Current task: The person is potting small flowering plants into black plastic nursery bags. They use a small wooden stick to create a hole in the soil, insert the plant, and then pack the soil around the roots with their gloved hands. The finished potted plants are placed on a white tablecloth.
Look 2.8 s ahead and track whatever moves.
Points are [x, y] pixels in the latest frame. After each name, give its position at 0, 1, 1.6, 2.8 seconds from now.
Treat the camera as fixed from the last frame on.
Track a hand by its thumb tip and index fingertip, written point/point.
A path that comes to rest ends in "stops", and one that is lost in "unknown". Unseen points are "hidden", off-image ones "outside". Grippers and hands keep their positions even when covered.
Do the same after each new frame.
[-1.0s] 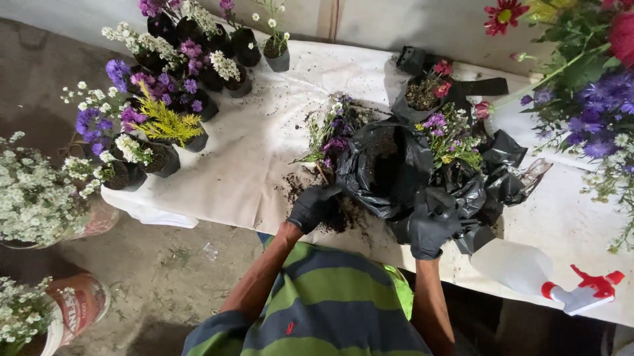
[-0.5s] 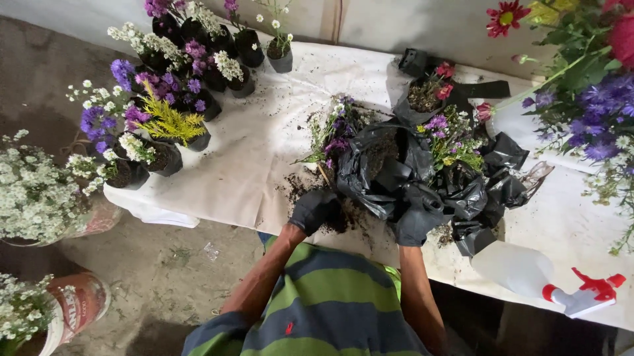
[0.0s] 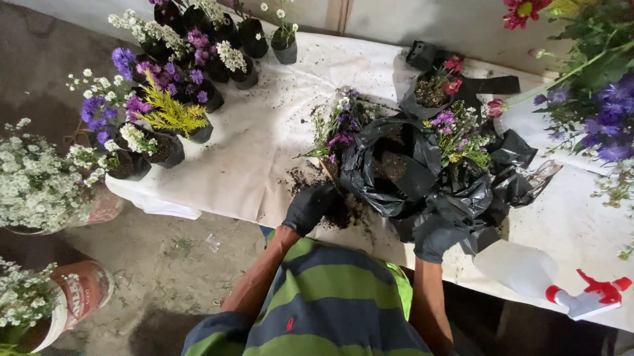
flat dark soil scoop: [408, 175] [355, 209] stops
left hand: [338, 196]/[337, 187] [325, 205]/[323, 197] [329, 203]/[323, 196] [327, 205]/[325, 187]
right hand: [462, 204]/[430, 205] [381, 214]/[386, 222] [365, 211]/[373, 216] [414, 218]/[404, 224]

